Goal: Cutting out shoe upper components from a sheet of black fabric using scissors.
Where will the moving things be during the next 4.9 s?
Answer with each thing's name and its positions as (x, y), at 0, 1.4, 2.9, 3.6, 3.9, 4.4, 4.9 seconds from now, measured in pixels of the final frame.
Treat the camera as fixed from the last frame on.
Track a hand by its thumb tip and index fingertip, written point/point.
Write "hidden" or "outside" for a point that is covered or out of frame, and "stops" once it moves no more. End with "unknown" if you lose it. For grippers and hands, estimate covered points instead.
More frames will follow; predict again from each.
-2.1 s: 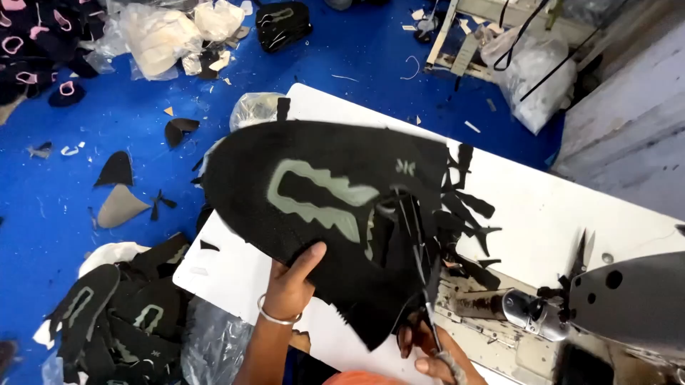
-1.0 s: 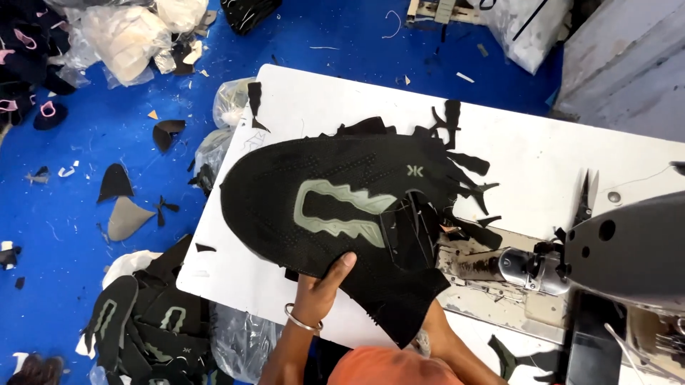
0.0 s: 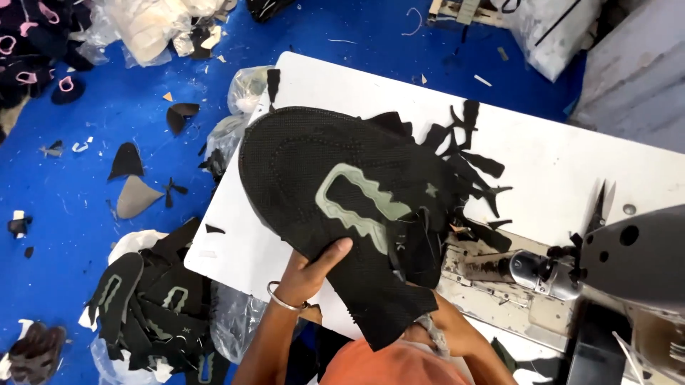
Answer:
scissors with cloth-wrapped handle: (420, 317) (416, 295) (414, 298) (405, 298) (405, 297) (402, 290) (399, 286)
black shoe upper with green trim: (356, 212) (377, 229) (374, 233) (375, 239) (377, 237) (377, 238) (372, 240)
left hand: (345, 246)/(346, 232) (351, 271)/(354, 259) (355, 251)/(359, 238) (353, 254)/(357, 238) (354, 259)/(360, 240) (353, 259)/(355, 242) (354, 262)/(357, 246)
right hand: (405, 332)/(400, 289) (401, 333)/(415, 299) (406, 347)/(387, 297) (395, 341)/(389, 302) (396, 338)/(390, 297) (396, 333)/(388, 297) (392, 326)/(383, 293)

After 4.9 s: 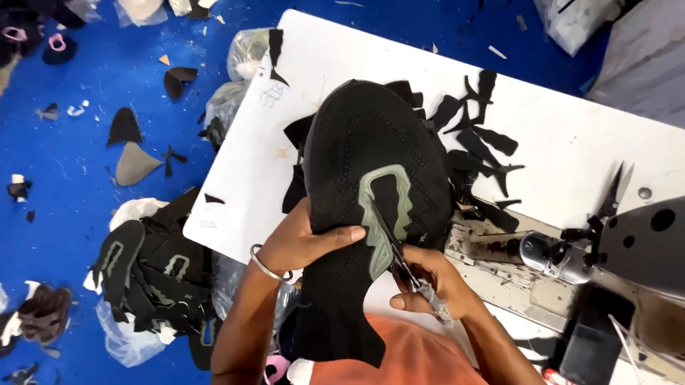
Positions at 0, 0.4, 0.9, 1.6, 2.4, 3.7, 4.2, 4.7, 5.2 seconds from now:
scissors with cloth-wrapped handle: (404, 263) (401, 268) (395, 266) (409, 268) (400, 263) (395, 264) (395, 247) (395, 233) (376, 197)
black shoe upper with green trim: (380, 214) (377, 207) (380, 207) (395, 221) (392, 220) (389, 216) (387, 216) (388, 223) (397, 203)
left hand: (360, 237)/(363, 220) (362, 231)/(360, 210) (349, 208)/(350, 188) (368, 225)/(365, 174) (366, 222)/(366, 165) (356, 199)/(335, 147) (365, 207)/(350, 160) (362, 213)/(356, 174) (356, 219)/(346, 194)
right hand: (394, 302)/(387, 268) (389, 294)/(395, 281) (384, 292)/(396, 286) (411, 326)/(387, 283) (389, 302)/(391, 276) (382, 295)/(394, 283) (392, 283)/(379, 251) (394, 287)/(374, 239) (401, 274)/(384, 230)

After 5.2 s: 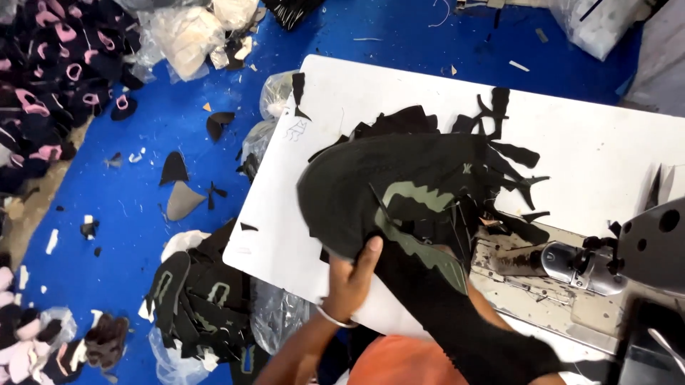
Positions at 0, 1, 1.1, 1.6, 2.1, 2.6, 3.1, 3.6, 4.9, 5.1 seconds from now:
scissors with cloth-wrapped handle: (387, 218) (399, 272) (406, 277) (410, 298) (405, 288) (416, 294) (378, 240) (372, 215) stops
black shoe upper with green trim: (407, 222) (413, 208) (415, 211) (413, 224) (408, 218) (406, 211) (408, 215) (382, 200) (370, 210) (371, 211)
left hand: (368, 239)/(359, 217) (363, 242)/(356, 226) (363, 248)/(354, 238) (359, 240)/(344, 211) (352, 234)/(337, 209) (349, 241)/(345, 210) (361, 238)/(350, 203) (362, 241)/(344, 213) (355, 233)/(351, 222) (355, 231)/(354, 222)
right hand: (414, 290)/(398, 249) (389, 293)/(401, 290) (396, 292)/(406, 284) (401, 321)/(406, 304) (395, 302)/(397, 280) (410, 305)/(405, 268) (420, 322)/(406, 288) (413, 304)/(399, 272) (410, 296)/(402, 269) (408, 297)/(400, 265)

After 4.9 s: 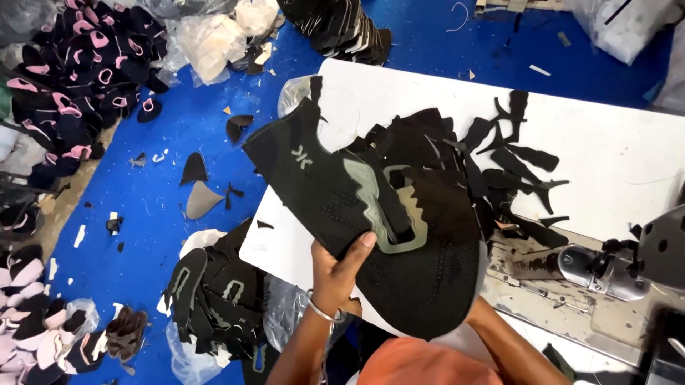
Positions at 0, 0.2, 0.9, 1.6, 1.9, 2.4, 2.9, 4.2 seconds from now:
scissors with cloth-wrapped handle: (385, 222) (385, 219) (396, 220) (428, 208) (431, 214) (438, 209) (452, 197) (440, 199)
black shoe upper with green trim: (385, 214) (386, 214) (398, 213) (384, 221) (377, 218) (368, 215) (379, 225) (372, 233)
left hand: (369, 236)/(366, 225) (370, 233)/(368, 224) (389, 239)/(388, 235) (373, 234)/(371, 224) (361, 228)/(360, 211) (353, 224)/(354, 199) (373, 238)/(374, 233) (357, 250)/(360, 237)
right hand: (421, 303)/(413, 275) (418, 304)/(412, 272) (426, 283)/(422, 263) (472, 282)/(468, 265) (484, 286)/(480, 271) (493, 291)/(491, 277) (486, 283)/(486, 270) (468, 280)/(473, 270)

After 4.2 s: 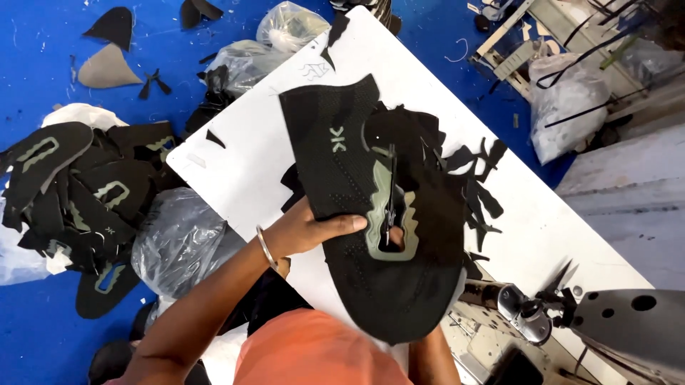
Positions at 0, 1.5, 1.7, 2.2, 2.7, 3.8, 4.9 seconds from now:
scissors with cloth-wrapped handle: (392, 203) (408, 281) (424, 295) (411, 301) (411, 298) (418, 295) (416, 295)
black shoe upper with green trim: (383, 214) (327, 156) (353, 201) (391, 240) stops
left hand: (361, 224)/(364, 212) (302, 193)/(312, 172) (348, 205)/(360, 157) (380, 247)/(395, 208) (381, 246)/(396, 211) (386, 248)/(395, 223) (385, 246)/(396, 221)
right hand: (383, 283)/(390, 275) (384, 313)/(395, 279) (393, 329)/(401, 293) (409, 343)/(370, 281) (396, 335)/(384, 270) (408, 341)/(386, 288) (389, 330)/(391, 285)

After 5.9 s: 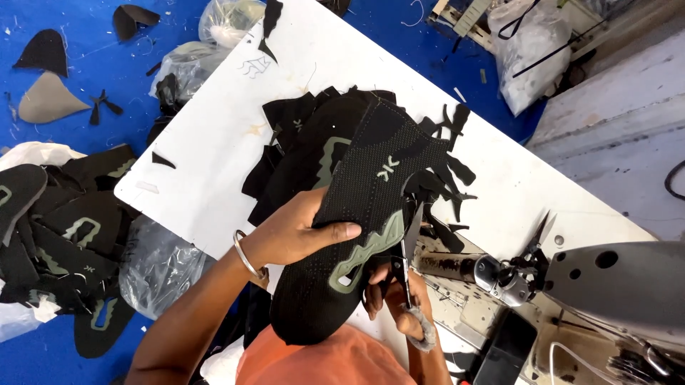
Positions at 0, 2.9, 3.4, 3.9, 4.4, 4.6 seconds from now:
scissors with cloth-wrapped handle: (406, 269) hidden (384, 222) (377, 247) (368, 253) (353, 261)
black shoe upper with green trim: (353, 227) outside stops
black shoe upper with green trim: (326, 158) (326, 158) (326, 158) (332, 191) (281, 185) (284, 174)
left hand: (358, 230)/(365, 208) (181, 230)/(174, 230) (277, 175)/(242, 153) (304, 203)/(287, 183) (257, 213)/(262, 197) (264, 201)/(272, 187)

